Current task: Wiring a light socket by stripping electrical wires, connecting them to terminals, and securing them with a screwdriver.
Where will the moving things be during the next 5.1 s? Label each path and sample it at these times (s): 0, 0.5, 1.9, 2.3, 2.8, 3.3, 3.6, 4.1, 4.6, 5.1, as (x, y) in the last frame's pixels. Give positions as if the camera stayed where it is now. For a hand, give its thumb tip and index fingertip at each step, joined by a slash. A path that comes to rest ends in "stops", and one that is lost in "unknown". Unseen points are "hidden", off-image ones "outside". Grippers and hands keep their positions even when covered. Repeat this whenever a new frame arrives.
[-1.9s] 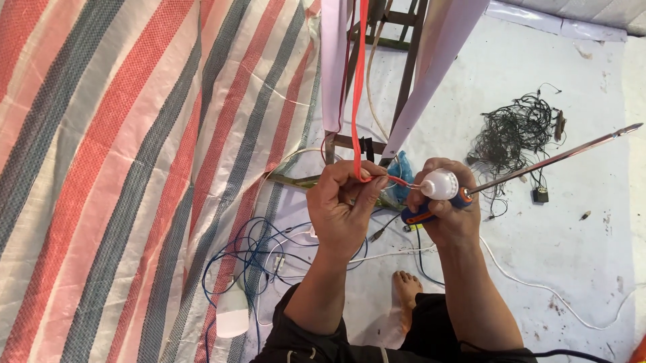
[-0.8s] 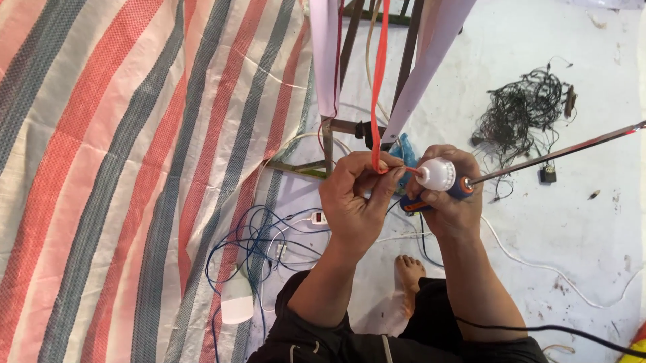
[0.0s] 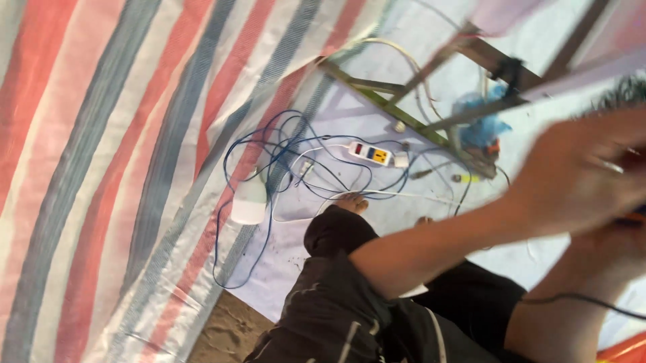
blue and orange screwdriver: (616, 206) (608, 208) (637, 197) (613, 194) (630, 178) (629, 176) (619, 183) (624, 181) (627, 180) (623, 175)
white domed socket cap: hidden hidden (574, 85) (602, 106) (539, 68) (559, 84) (533, 71) (564, 99) (524, 75) (527, 78)
red electrical wire: hidden hidden hidden (585, 144) (570, 115) (578, 134) (563, 118) (575, 146) (555, 121) (566, 118)
left hand: (642, 184)/outside (634, 162)/(638, 121) (593, 106)/(602, 92) (599, 129)/(621, 118) (581, 103)/(603, 77) (582, 116)/(602, 94) (573, 109)/(585, 79) (600, 133)/(617, 111) (569, 114)/(582, 82) (563, 119)/(583, 83)

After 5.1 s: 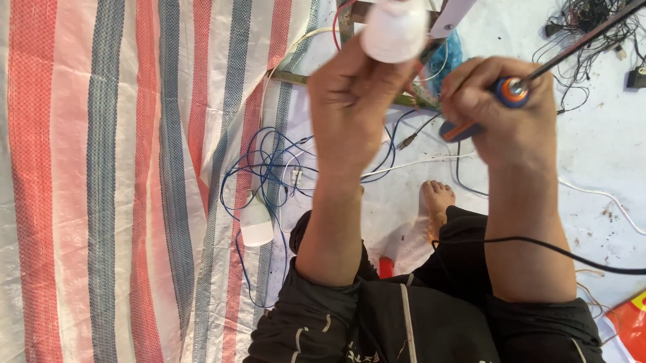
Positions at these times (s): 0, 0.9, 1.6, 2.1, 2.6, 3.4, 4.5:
blue and orange screwdriver: (513, 91) (395, 178) (391, 177) (389, 173) stops
white domed socket cap: (395, 31) (360, 86) (362, 86) (374, 35) (374, 35) hidden hidden
red electrical wire: (422, 63) (375, 36) (362, 11) outside outside outside outside
white cylindrical socket body: hidden hidden hidden (374, 149) (384, 115) (349, 143) (316, 130)
left hand: (409, 68)/(403, 30) (366, 102)/(365, 70) (357, 101)/(358, 101) (364, 128)/(375, 73) (412, 146)/(397, 62) (370, 169)/(376, 107) (368, 117)/(352, 100)
right hand: (465, 95)/(469, 95) (397, 165)/(394, 154) (374, 167)/(366, 160) (393, 179)/(372, 174) (405, 153)/(396, 147) (400, 41)/(398, 86) (368, 103)/(383, 120)

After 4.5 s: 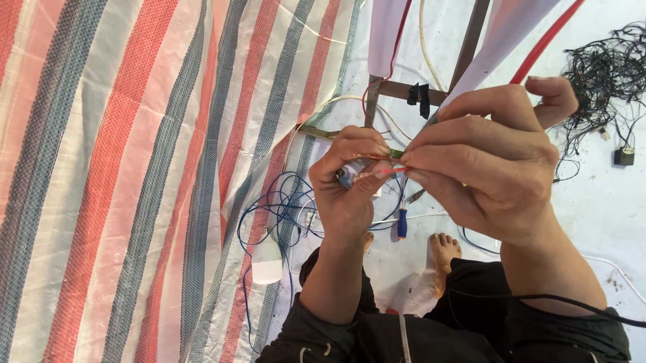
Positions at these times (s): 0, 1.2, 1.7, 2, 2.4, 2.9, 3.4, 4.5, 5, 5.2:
red electrical wire: (520, 76) (559, 79) (532, 77) (529, 78) (534, 83) (563, 92) (562, 88) (572, 83) (573, 89) (569, 92)
white cylindrical socket body: (351, 175) (379, 153) (374, 155) (372, 152) (376, 152) (391, 152) (387, 152) (408, 88) (413, 86) (424, 84)
left hand: (393, 169)/(382, 155) (407, 170)/(378, 130) (403, 161)/(390, 130) (407, 167)/(370, 125) (408, 166)/(379, 126) (418, 175)/(383, 127) (418, 171)/(373, 128) (406, 103)/(407, 77) (404, 103)/(415, 70) (418, 105)/(426, 84)
right hand: (396, 159)/(407, 173) (418, 145)/(436, 160) (411, 144)/(428, 148) (415, 145)/(424, 143) (419, 150)/(428, 149) (442, 155)/(449, 150) (440, 150)/(448, 149) (546, 164)/(541, 176) (565, 159)/(565, 179) (576, 170)/(571, 182)

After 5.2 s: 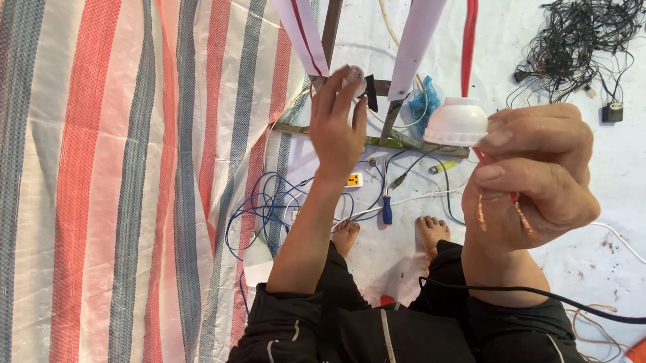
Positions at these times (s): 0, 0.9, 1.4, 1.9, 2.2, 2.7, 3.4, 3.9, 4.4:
red electrical wire: (465, 86) (340, 99) (318, 85) (315, 79) (313, 74) (308, 64) (314, 72) (367, 127) (365, 99)
left hand: (363, 101)/(362, 81) (461, 166)/(454, 165) (443, 160)/(441, 161) (443, 161)/(442, 154) (433, 154)/(440, 151) (419, 146)/(409, 150) (420, 145)/(427, 144) (416, 165)/(427, 170) (382, 185)/(388, 191)
right hand: (475, 169)/(475, 181) (489, 159)/(502, 164) (451, 147)/(476, 152) (437, 146)/(466, 147) (448, 160)/(454, 167) (416, 141)/(438, 139) (485, 160)/(473, 170) (447, 182)/(469, 182) (519, 196)/(509, 168)

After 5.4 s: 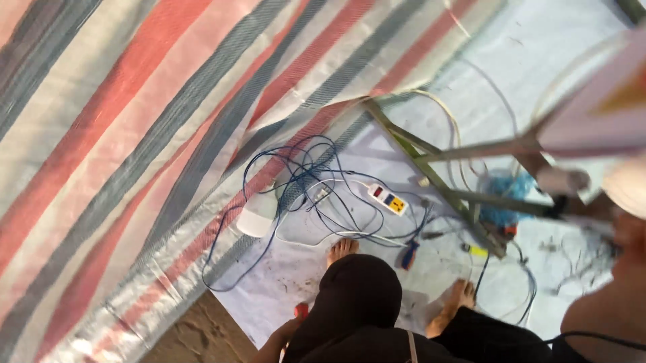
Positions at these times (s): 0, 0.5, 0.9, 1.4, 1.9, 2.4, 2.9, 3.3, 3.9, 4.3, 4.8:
white domed socket cap: hidden hidden hidden outside outside (634, 199) outside (576, 213) (521, 183) (567, 176) outside
red electrical wire: hidden hidden hidden outside outside (640, 159) outside (578, 174) (570, 167) (626, 168) outside
metal frame sign stand: (540, 171) (540, 171) (540, 171) (556, 140) (498, 148) (482, 161) (637, 230) stops
white plastic jug with red cap: (301, 311) (414, 293) stops
left hand: (319, 350)/(316, 325) (351, 320)/(351, 325) (463, 129)/(447, 87) (529, 83)/(519, 102) (467, 95)/(477, 90) (440, 115)/(439, 99) (573, 243)/(583, 195) (560, 226)/(565, 182) (519, 210)/(528, 217) (507, 235)/(543, 187) (490, 205)/(507, 176)

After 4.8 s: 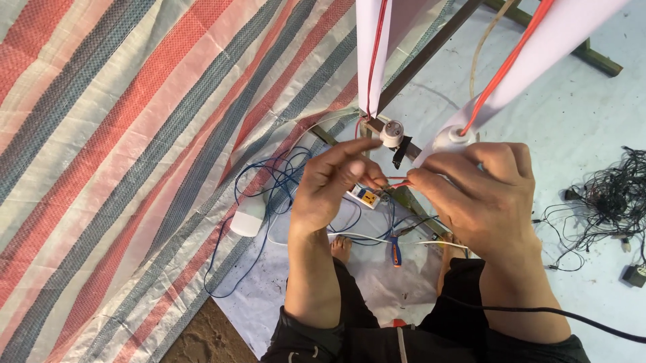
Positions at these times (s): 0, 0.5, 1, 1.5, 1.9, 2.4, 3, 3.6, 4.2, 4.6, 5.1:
white domed socket cap: (453, 141) (452, 138) (465, 140) (475, 143) (474, 141) (489, 131) (490, 125) (481, 135) (482, 133) (478, 138) (477, 141)
red electrical wire: (469, 123) (474, 121) (481, 118) (484, 122) (484, 121) (501, 110) (504, 99) (494, 112) (493, 113) (489, 117) (490, 119)
white cylindrical socket body: (392, 134) (392, 134) (392, 134) (392, 134) (392, 134) (399, 127) (378, 158) (369, 187) (377, 163) (383, 166) (384, 167)
left hand: (363, 163)/(375, 141) (375, 183)/(379, 185) (380, 180)/(378, 175) (388, 177)/(387, 167) (389, 175)/(388, 185) (404, 142)/(391, 113) (375, 173)/(382, 131) (354, 164)/(385, 170) (394, 187)/(391, 137) (412, 185)/(389, 146) (415, 180)/(389, 145)
right hand: (408, 170)/(412, 173) (413, 166)/(412, 176) (417, 179)/(412, 171) (421, 180)/(426, 183) (413, 184)/(419, 178) (432, 172)/(439, 165) (441, 178)/(449, 169) (424, 184)/(428, 175) (423, 179)/(431, 171) (421, 183)/(426, 173) (420, 184)/(425, 174)

